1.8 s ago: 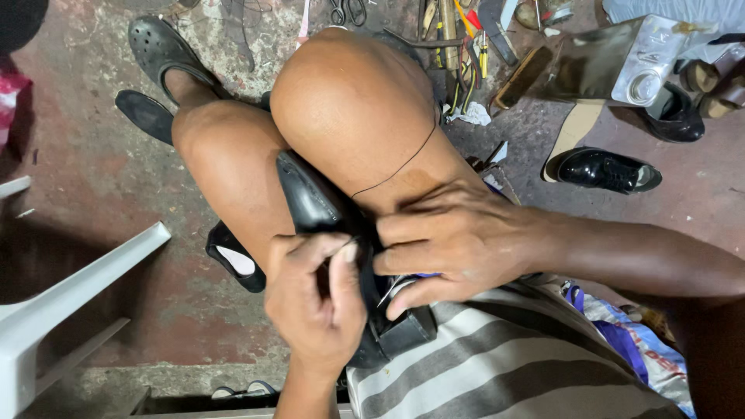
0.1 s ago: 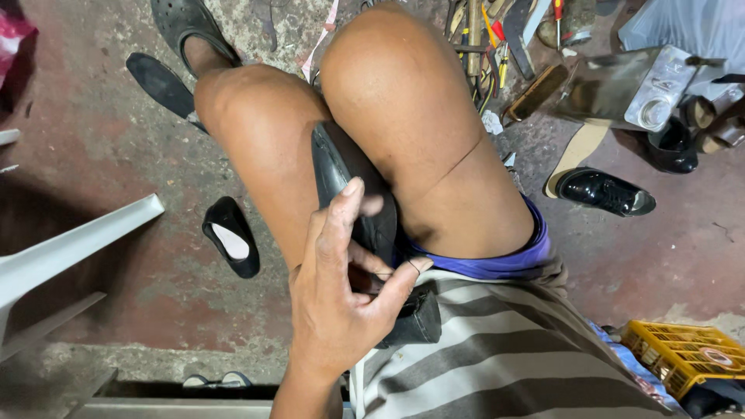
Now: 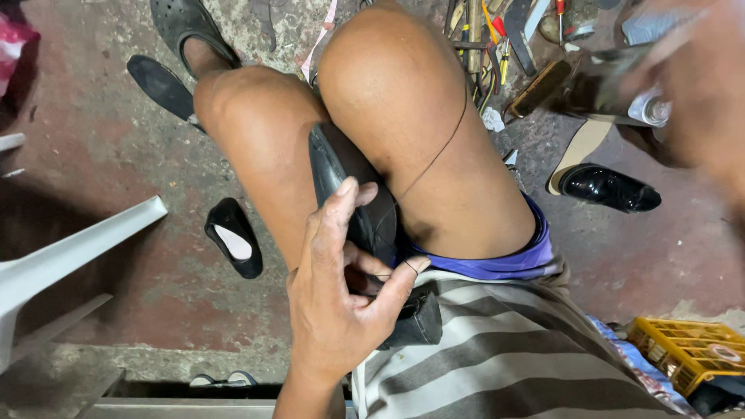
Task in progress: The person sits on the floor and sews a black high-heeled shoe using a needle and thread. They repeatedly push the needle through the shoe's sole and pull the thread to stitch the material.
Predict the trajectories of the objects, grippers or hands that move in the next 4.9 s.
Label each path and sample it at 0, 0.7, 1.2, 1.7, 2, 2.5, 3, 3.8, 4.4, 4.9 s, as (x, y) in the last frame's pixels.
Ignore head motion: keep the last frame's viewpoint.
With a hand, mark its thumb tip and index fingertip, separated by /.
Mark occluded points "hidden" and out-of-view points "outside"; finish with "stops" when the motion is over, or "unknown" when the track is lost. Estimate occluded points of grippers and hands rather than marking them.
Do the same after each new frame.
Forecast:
black high-heeled shoe: (370, 233) (360, 248) (346, 239) (351, 236) (353, 239) (355, 233) (358, 236) (354, 229) (342, 261) (357, 267)
stitching awl needle: hidden (414, 236) (405, 227) (404, 221) (414, 229) (385, 210) hidden hidden (494, 155) (394, 263)
black thread: (436, 159) (441, 153) (433, 160) (313, 250) (313, 245) (444, 154) (418, 213) (408, 157) (426, 149) (426, 149)
left hand: (421, 262)/(341, 178) (335, 251)/(329, 248) (308, 252)/(309, 245) (234, 258)/(234, 270) (284, 253)/(261, 244) (323, 241)/(321, 267) (333, 245)/(327, 235) (337, 241)/(330, 236) (315, 289)/(317, 255) (343, 293)/(338, 257)

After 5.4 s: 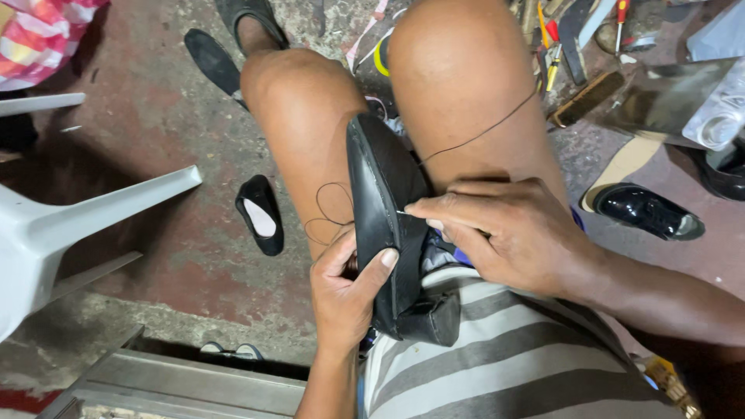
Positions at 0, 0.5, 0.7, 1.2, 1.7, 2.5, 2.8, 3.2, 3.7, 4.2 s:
black high-heeled shoe: (390, 233) (391, 216) (390, 206) (390, 206) (401, 208) (394, 204) (390, 204) (392, 198) (407, 221) (407, 220)
stitching awl needle: (417, 215) (413, 201) (411, 194) (418, 200) (423, 191) (415, 192) (412, 192) (438, 184) (472, 190) (484, 191)
black thread: (471, 140) (471, 140) (471, 140) (471, 140) (471, 140) (471, 140) (471, 140) (471, 140) (354, 244) (468, 136)
left hand: (391, 255)/(386, 227) (400, 243)/(390, 218) (402, 236)/(391, 213) (404, 237)/(392, 213) (413, 234)/(403, 214) (408, 230)/(397, 212) (405, 230)/(396, 213) (404, 226)/(393, 208) (276, 256)/(293, 261) (387, 246)/(371, 218)
right hand: (441, 229)/(415, 207) (453, 215)/(428, 195) (444, 207)/(421, 187) (466, 217)/(439, 197) (462, 202)/(441, 188) (437, 202)/(443, 197) (427, 195)/(431, 199) (421, 198)/(429, 191) (464, 198)/(452, 187) (459, 202)/(450, 189)

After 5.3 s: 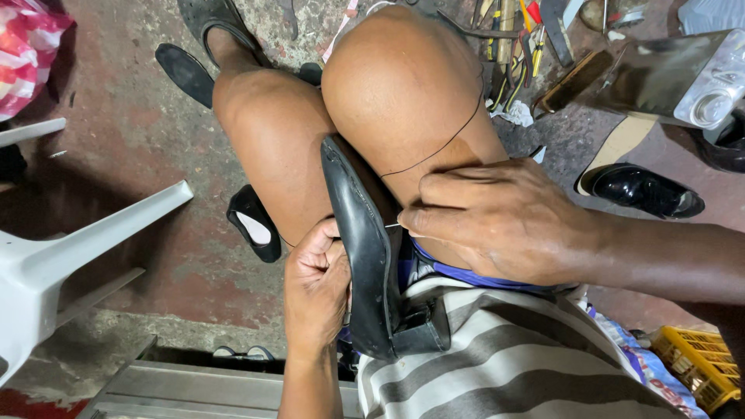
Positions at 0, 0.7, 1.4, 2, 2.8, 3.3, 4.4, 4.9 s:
black high-heeled shoe: (370, 250) (369, 251) (366, 245) (378, 229) (373, 252) (361, 253) (369, 261) (371, 258)
stitching awl needle: (396, 225) (392, 227) (460, 177) (431, 215) (392, 266) (381, 263) (502, 249) (482, 242)
black thread: (431, 155) (429, 155) (423, 179) (432, 155) (429, 161) (417, 166) (426, 255) (420, 193)
left hand: (356, 243)/(363, 234) (358, 240)/(365, 233) (384, 265)/(328, 228) (410, 230)/(403, 224) (353, 266)/(346, 255) (311, 270)/(302, 245) (346, 259)/(343, 228) (417, 275)/(342, 193)
right hand: (436, 245)/(408, 220) (415, 243)/(413, 223) (464, 201)/(491, 180) (441, 258)/(458, 225) (414, 264)/(432, 259) (397, 272)/(401, 257) (462, 267)/(461, 260) (468, 144)/(480, 134)

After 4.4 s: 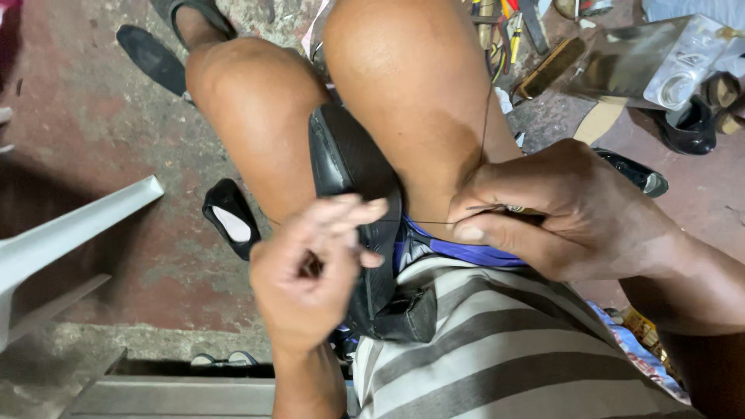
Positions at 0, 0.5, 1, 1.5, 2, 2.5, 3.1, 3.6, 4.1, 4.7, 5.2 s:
black high-heeled shoe: (372, 233) (378, 224) (383, 219) (366, 229) (351, 228) (361, 225) (360, 218) (363, 221) (359, 218) (361, 245) (360, 285)
stitching awl needle: (512, 209) (493, 202) (472, 195) (451, 187) (407, 204) (414, 204) (373, 184) hidden hidden (505, 169) (523, 257)
black thread: (433, 222) (422, 154) (436, 140) (419, 190) (397, 202) (448, 131) (449, 134) (426, 183) (429, 143) (453, 135) (453, 135)
left hand: (347, 233)/(345, 198) (424, 244)/(349, 151) (429, 236)/(348, 135) (302, 232)/(287, 197) (294, 244)/(287, 288) (330, 234)/(309, 211) (311, 228)/(311, 266) (336, 218)/(330, 216) (338, 222)/(322, 237) (344, 275)/(336, 244) (330, 328)/(342, 271)
right hand: (472, 232)/(470, 225) (479, 98)/(490, 88) (594, 55)/(604, 3) (439, 201)/(402, 143) (361, 240)/(355, 161) (395, 265)/(379, 144) (372, 254)/(393, 184) (445, 141)/(456, 174) (386, 158)/(412, 179) (514, 123)/(466, 131) (496, 261)/(473, 232)

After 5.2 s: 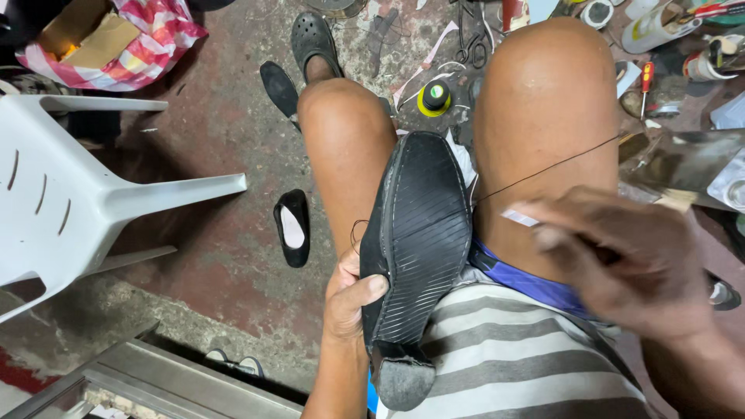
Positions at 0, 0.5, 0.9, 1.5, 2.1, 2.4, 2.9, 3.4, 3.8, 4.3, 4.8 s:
black high-heeled shoe: (413, 256) (416, 257) (417, 235) (422, 201) (424, 193) (425, 186) (425, 187) (421, 185) (430, 198) (435, 202) (436, 199)
stitching awl needle: (565, 233) (463, 252) (438, 217) (444, 178) (438, 170) (479, 163) (438, 181) (463, 177) (485, 174) (498, 175) (509, 176)
black thread: (536, 172) (536, 172) (536, 172) (536, 172) (536, 172) (536, 172) (536, 172) (536, 172) (387, 237) (379, 225) (402, 236)
left hand: (381, 281)/(399, 244) (394, 286)/(404, 252) (415, 265)/(418, 237) (436, 247)/(433, 207) (433, 237)/(435, 202) (432, 232)/(433, 196) (432, 232)/(434, 197) (433, 231)/(435, 198) (369, 250)/(377, 251) (339, 227)/(320, 200) (359, 203)/(378, 203)
right hand: (541, 236)/(525, 206) (459, 256)/(430, 231) (473, 236)/(448, 209) (488, 185)/(452, 170) (458, 179)/(448, 162) (464, 170)/(461, 171) (461, 191)/(477, 181) (451, 178)/(454, 171) (472, 184)/(469, 177) (478, 183)/(475, 180) (487, 182)/(478, 178)

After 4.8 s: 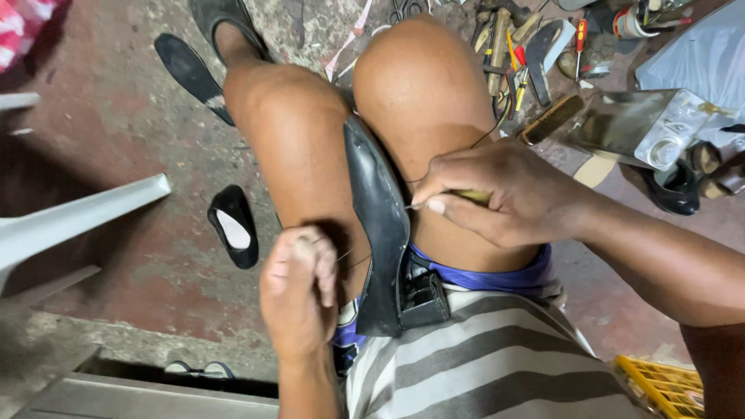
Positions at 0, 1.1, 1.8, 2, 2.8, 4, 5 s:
black high-heeled shoe: (384, 229) (380, 230) (374, 230) (377, 220) (381, 187) (381, 228) (378, 218)
stitching awl needle: (460, 198) (406, 211) (403, 207) (408, 200) (451, 200) (417, 230) (514, 216)
black thread: (353, 258) (460, 159) (412, 185) (414, 182) (447, 161) (476, 147) (458, 215)
left hand: (297, 239)/(320, 233) (371, 228)/(376, 231) (366, 231)/(371, 234) (389, 245)/(364, 224) (434, 209)/(428, 194) (357, 264)/(341, 248) (381, 241)/(386, 199)
right hand: (437, 206)/(427, 201) (451, 233)/(414, 205) (426, 216)/(439, 186) (430, 215)/(435, 182) (465, 221)/(500, 190) (416, 223)/(398, 170) (467, 231)/(462, 222)

